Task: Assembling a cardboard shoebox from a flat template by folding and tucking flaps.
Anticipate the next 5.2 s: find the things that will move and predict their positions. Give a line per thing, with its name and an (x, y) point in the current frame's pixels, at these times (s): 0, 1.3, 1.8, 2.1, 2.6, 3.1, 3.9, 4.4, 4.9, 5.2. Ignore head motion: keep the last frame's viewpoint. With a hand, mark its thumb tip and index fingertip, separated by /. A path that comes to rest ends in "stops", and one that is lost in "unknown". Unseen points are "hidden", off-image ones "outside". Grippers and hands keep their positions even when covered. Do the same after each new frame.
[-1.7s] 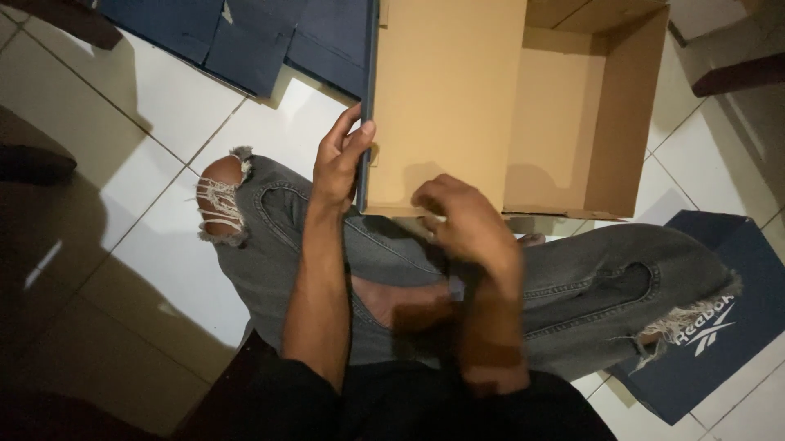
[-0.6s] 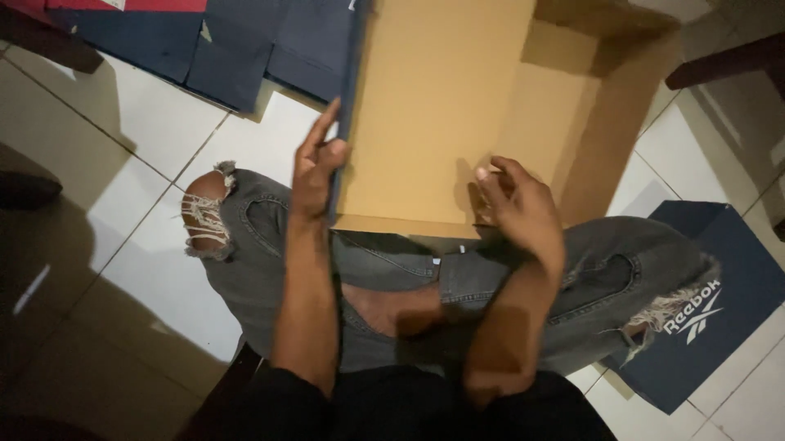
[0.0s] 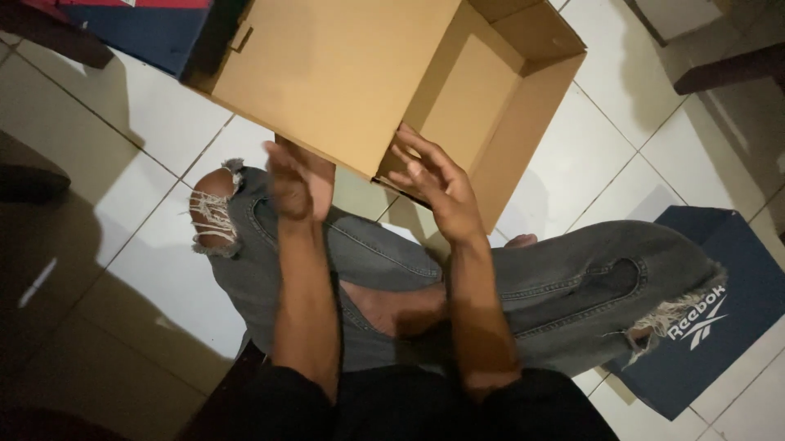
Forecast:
navy and red Reebok shoebox: (423, 92) (407, 92) (404, 84) (403, 85) (406, 88) (459, 99) (459, 130) (459, 133) (457, 137) (456, 125)
left hand: (265, 140)/(282, 99) (288, 114)/(242, 45) (296, 121)/(250, 52) (305, 127)/(275, 56) (315, 133)/(310, 118) (314, 110)/(304, 67) (314, 104)/(305, 66) (333, 108)/(319, 79) (332, 103)/(321, 80) (320, 98)/(309, 74)
right hand: (410, 165)/(400, 134) (460, 168)/(468, 190) (320, 140)/(319, 128) (319, 131)/(320, 129) (326, 114)/(326, 111) (362, 133)/(354, 124) (464, 130)/(451, 117) (496, 141)/(479, 124) (497, 156)/(472, 129) (509, 159)/(483, 129)

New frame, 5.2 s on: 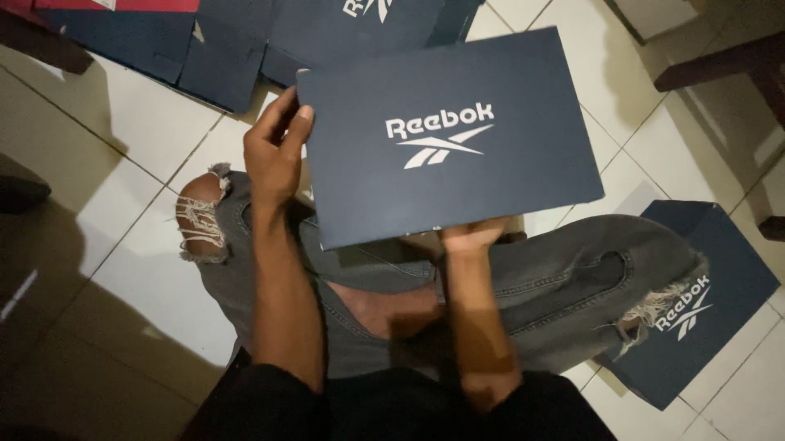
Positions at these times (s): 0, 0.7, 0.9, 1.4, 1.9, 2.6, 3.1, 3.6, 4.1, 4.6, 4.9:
navy and red Reebok shoebox: (444, 136) (410, 99) (413, 99) (401, 73) (401, 76) (395, 71) (395, 72) (394, 72) (393, 73) (398, 86) (396, 76)
left hand: (307, 112)/(295, 88) (274, 112)/(255, 74) (275, 108)/(261, 78) (274, 147)/(258, 112) (284, 156)/(258, 125) (281, 147)/(263, 123) (269, 141)/(259, 121) (273, 142)/(260, 120) (274, 143)/(263, 119) (256, 114)/(274, 126) (256, 92)/(273, 100)
right hand: (497, 168)/(471, 139) (462, 173)/(440, 172) (464, 166)/(445, 166) (488, 156)/(449, 157) (481, 147)/(445, 148) (521, 138)/(512, 137) (516, 139)/(505, 150) (509, 140)/(503, 148) (500, 143)/(504, 139) (499, 146)/(495, 139) (538, 136)/(499, 135)

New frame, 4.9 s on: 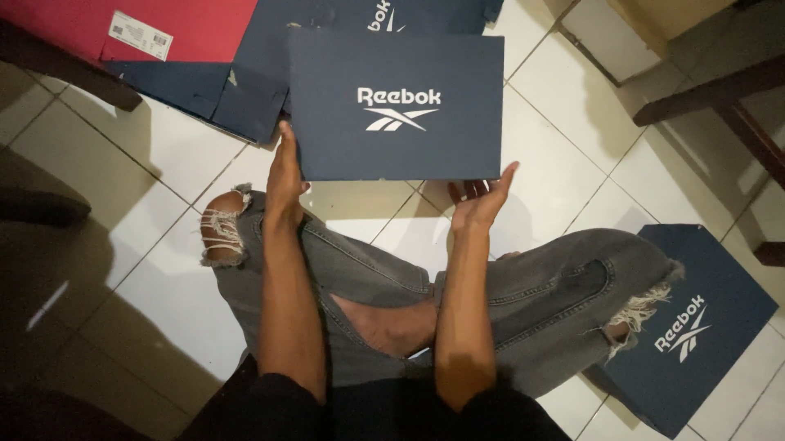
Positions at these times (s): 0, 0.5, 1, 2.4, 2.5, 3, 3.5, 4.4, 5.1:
navy and red Reebok shoebox: (397, 109) (410, 106) (427, 92) (408, 95) (404, 100) (365, 85) (379, 98) (472, 99) (460, 103)
left hand: (281, 118)/(292, 130) (318, 132)/(306, 134) (395, 194)/(346, 158) (387, 199)/(353, 167) (375, 175)/(329, 152) (360, 158)/(304, 146) (221, 171)/(221, 143) (422, 223)/(361, 162) (395, 199)/(360, 152)
right hand: (523, 158)/(491, 161) (526, 159)/(502, 159) (437, 160)/(463, 146) (462, 156)/(481, 160) (466, 166)/(472, 158) (428, 168)/(447, 154) (468, 181)/(470, 157) (477, 161)/(471, 145) (459, 166)/(470, 157)

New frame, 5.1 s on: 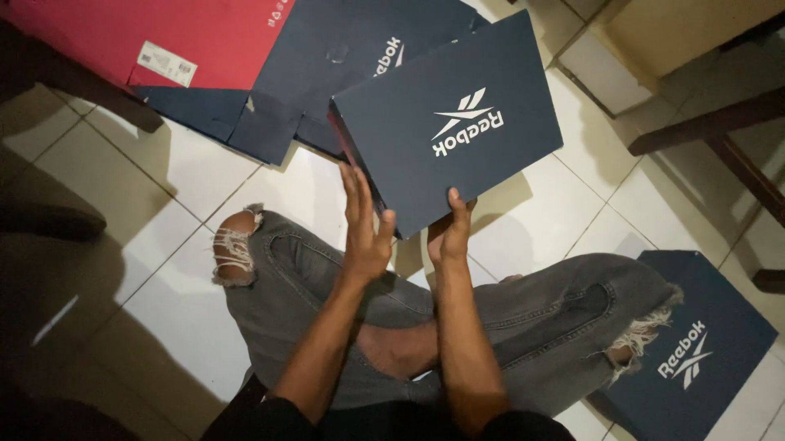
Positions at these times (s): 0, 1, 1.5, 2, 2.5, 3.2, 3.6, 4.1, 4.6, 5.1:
navy and red Reebok shoebox: (454, 124) (578, 149) outside (773, 311) (780, 314) outside outside (758, 315) stops
left hand: (392, 212)/(359, 167) (390, 311)/(375, 251) (704, 415)/(675, 335) (664, 356)/(652, 325) (685, 352)/(639, 315) (640, 370)/(639, 341) (647, 369)/(653, 334) (667, 354)/(693, 312) (355, 121)/(360, 130) (353, 118)/(350, 117)
right hand: (454, 183)/(465, 174) (702, 269)/(685, 233) outside outside outside (726, 346)/(757, 333) (723, 346)/(756, 331) (724, 298)/(732, 276) (475, 116)/(478, 111) (408, 145)/(421, 113)

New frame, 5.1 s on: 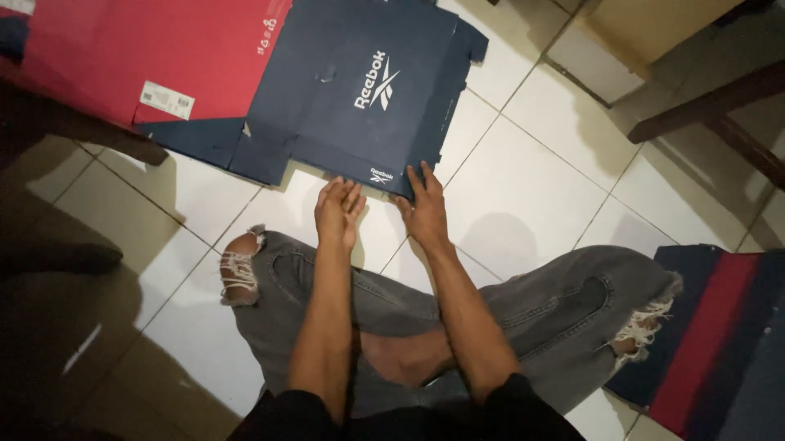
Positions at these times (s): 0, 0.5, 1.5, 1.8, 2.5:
flat navy and red Reebok box template: (276, 55) (277, 65) (334, 100) (399, 109) (448, 155)
left hand: (342, 182)/(340, 179) (347, 189)/(355, 183) (243, 240)/(255, 215) (310, 203)/(241, 230) (450, 249)/(453, 195)
right hand: (400, 199)/(409, 167) (413, 185)/(412, 179) (553, 169)/(550, 161) (605, 185)/(600, 174) (590, 242)/(590, 222)

